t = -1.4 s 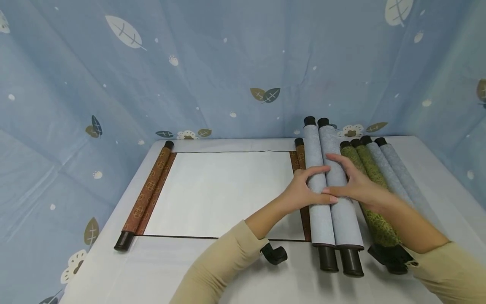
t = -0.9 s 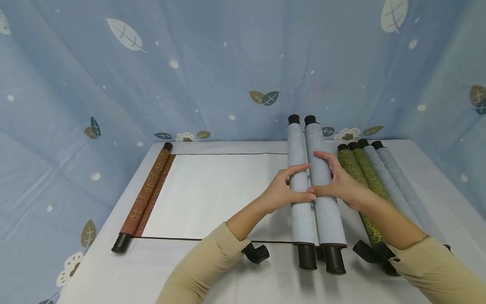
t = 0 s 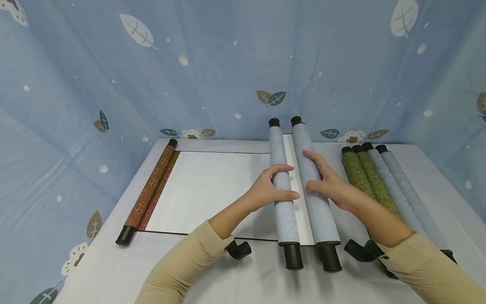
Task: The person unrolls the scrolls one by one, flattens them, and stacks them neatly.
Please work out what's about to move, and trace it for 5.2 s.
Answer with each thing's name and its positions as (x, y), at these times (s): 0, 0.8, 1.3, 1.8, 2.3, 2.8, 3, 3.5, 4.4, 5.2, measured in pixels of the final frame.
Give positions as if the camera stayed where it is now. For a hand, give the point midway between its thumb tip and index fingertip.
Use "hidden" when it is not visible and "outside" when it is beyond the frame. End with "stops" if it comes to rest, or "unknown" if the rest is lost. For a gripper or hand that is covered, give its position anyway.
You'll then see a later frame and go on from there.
light blue scroll with black end caps: (296, 186) (291, 184) (288, 185) (287, 184) (288, 184) (286, 185) stops
left hand: (295, 180) (289, 180) (281, 174) (283, 179) (275, 178) (270, 176) (274, 178) (266, 177) (264, 173) (254, 171)
right hand: (305, 169) (298, 171) (298, 170) (293, 173) (299, 170) (302, 167) (299, 170) (306, 169) (307, 167) (313, 165)

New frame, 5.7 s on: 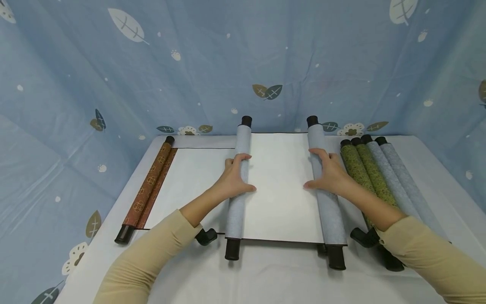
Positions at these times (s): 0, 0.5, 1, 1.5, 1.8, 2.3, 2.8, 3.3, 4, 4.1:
left hand: (251, 172) (243, 170) (242, 170) (243, 172) (238, 171) (235, 167) (238, 173) (230, 172) stops
right hand: (307, 166) (314, 162) (316, 160) (316, 164) (318, 163) (323, 162) (320, 165) (328, 164) stops

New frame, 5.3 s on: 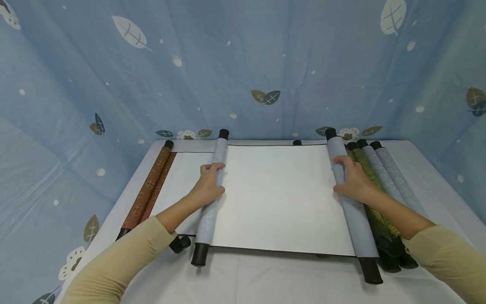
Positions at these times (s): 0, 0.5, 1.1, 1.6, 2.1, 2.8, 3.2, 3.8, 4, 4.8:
light blue scroll with black end caps: (279, 194) (278, 193) (278, 194) (279, 194) (277, 194) (274, 193) (273, 193) (272, 191) (271, 191) (269, 194)
left hand: (219, 177) (214, 175) (216, 177) (214, 177) (208, 176) (204, 179) (199, 175) (194, 175) (193, 175) (183, 178)
right hand: (337, 173) (339, 171) (336, 173) (341, 170) (344, 170) (340, 173) (344, 170) (344, 169) (342, 173) (351, 169)

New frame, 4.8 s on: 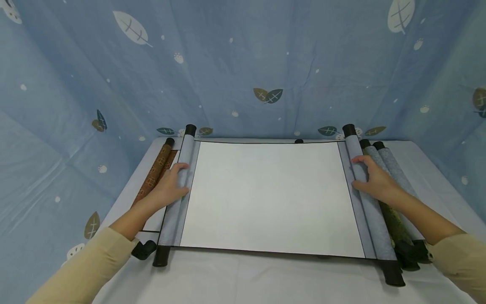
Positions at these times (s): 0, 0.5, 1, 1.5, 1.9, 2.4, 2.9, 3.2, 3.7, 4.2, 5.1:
light blue scroll with black end caps: (270, 194) (270, 194) (265, 192) (256, 187) (247, 186) (244, 189) stops
left hand: (184, 177) (182, 180) (180, 177) (172, 169) (166, 168) (165, 171) (166, 174) (165, 176) (165, 176) (166, 179) (188, 181)
right hand: (353, 170) (352, 171) (347, 171) (337, 166) (325, 165) (318, 169) (318, 172) (318, 173) (330, 172) (346, 171) (378, 172)

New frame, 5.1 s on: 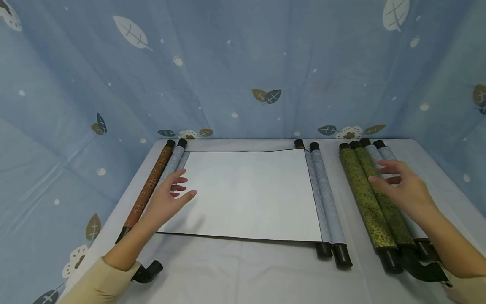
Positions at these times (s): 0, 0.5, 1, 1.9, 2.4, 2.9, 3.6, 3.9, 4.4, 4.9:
left hand: (188, 182) (211, 176) (236, 161) (293, 161) (318, 168) (338, 173) (369, 198) (378, 203) (381, 208) (381, 209)
right hand: (377, 169) (389, 171) (396, 168) (395, 172) (388, 175) (383, 179) (374, 182) (369, 184) (363, 184) (363, 186)

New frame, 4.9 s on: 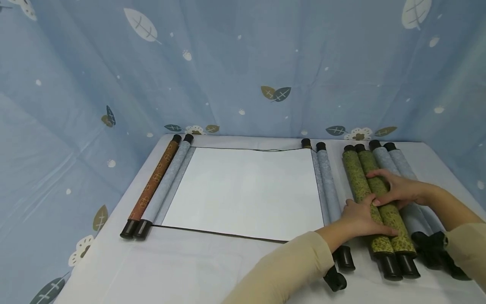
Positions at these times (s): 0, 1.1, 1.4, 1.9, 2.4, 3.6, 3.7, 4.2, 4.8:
green patterned scroll with black end caps: (375, 199) (360, 193) (348, 192) (333, 189) (319, 188) (303, 186) (302, 185) (297, 185) (294, 185)
left hand: (390, 213) (365, 198) (351, 196) (335, 193) (318, 192) (292, 184) (286, 183) (280, 176) (268, 177)
right hand: (372, 189) (366, 174) (355, 176) (335, 173) (322, 174) (314, 170) (317, 170) (312, 164) (316, 168)

